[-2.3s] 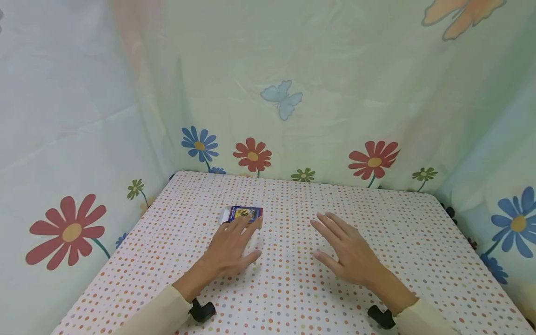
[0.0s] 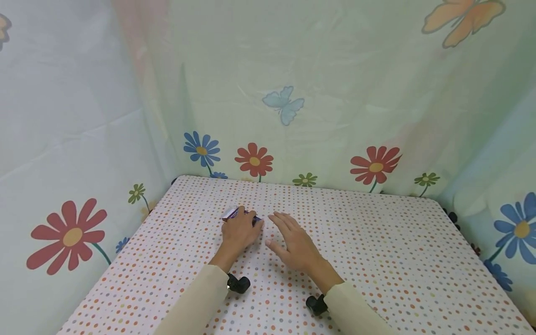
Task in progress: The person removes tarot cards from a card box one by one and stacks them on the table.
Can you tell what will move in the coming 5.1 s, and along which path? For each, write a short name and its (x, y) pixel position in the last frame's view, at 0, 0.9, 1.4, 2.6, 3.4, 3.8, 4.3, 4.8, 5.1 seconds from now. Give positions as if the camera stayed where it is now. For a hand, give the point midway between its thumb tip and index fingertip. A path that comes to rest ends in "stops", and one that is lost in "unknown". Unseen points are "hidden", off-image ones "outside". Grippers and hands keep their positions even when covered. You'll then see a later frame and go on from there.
purple tarot card box: (240, 215) (251, 218) (256, 224) (259, 232) (264, 246) (265, 251) stops
left hand: (270, 217) (272, 225) (267, 227) (267, 235) (272, 248) (274, 254) stops

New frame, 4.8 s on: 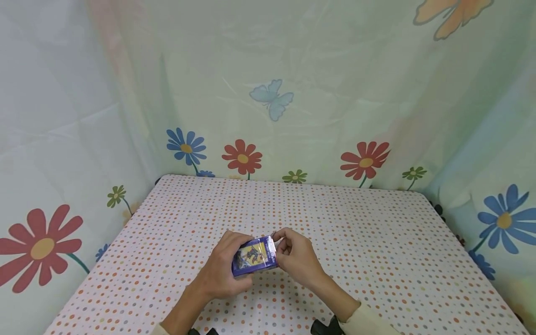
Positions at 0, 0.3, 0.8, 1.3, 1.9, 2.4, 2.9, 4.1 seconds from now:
dark tarot card with swords: hidden hidden (272, 245) (276, 246) (278, 246) (280, 245) (281, 242) (286, 237)
right hand: (287, 248) (287, 250) (287, 256) (291, 254) (297, 251) (302, 246) (305, 242) (316, 233)

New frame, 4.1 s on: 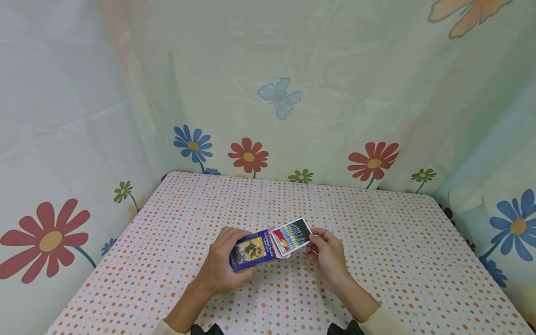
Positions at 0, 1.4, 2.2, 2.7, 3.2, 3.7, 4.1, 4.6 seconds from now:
dark tarot card with swords: (291, 236) (295, 223) (297, 233) stops
right hand: (321, 233) (324, 218) (321, 221) (320, 222) stops

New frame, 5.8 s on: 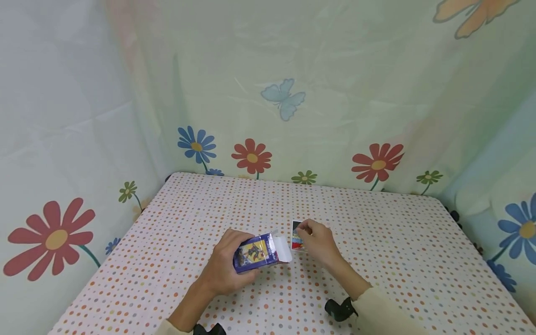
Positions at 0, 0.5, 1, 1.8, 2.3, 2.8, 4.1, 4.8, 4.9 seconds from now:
right hand: (309, 231) (297, 241) (291, 248) (288, 251) (288, 253) (288, 252) (295, 255) (304, 252) (306, 252)

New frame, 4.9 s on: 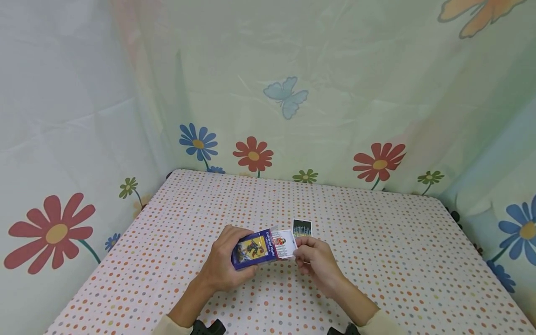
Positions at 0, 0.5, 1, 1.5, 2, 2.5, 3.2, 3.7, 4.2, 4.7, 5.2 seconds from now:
white tarot card with red figure: (284, 244) (289, 241) (292, 240) (299, 238) stops
right hand: (306, 250) (313, 243) (318, 237) (323, 228) (327, 223) (325, 219) (322, 217) stops

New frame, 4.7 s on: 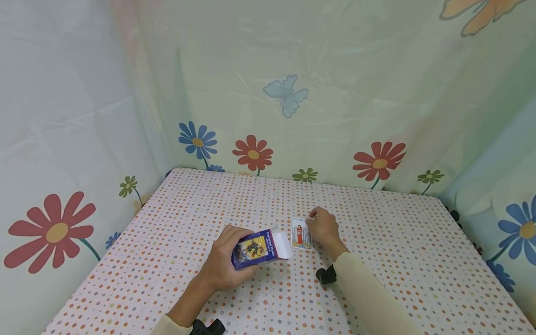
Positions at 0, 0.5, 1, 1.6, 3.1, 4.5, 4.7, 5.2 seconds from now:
right hand: (321, 219) (320, 217) (322, 218) (313, 222) (287, 242) (288, 251) (291, 255) (292, 256)

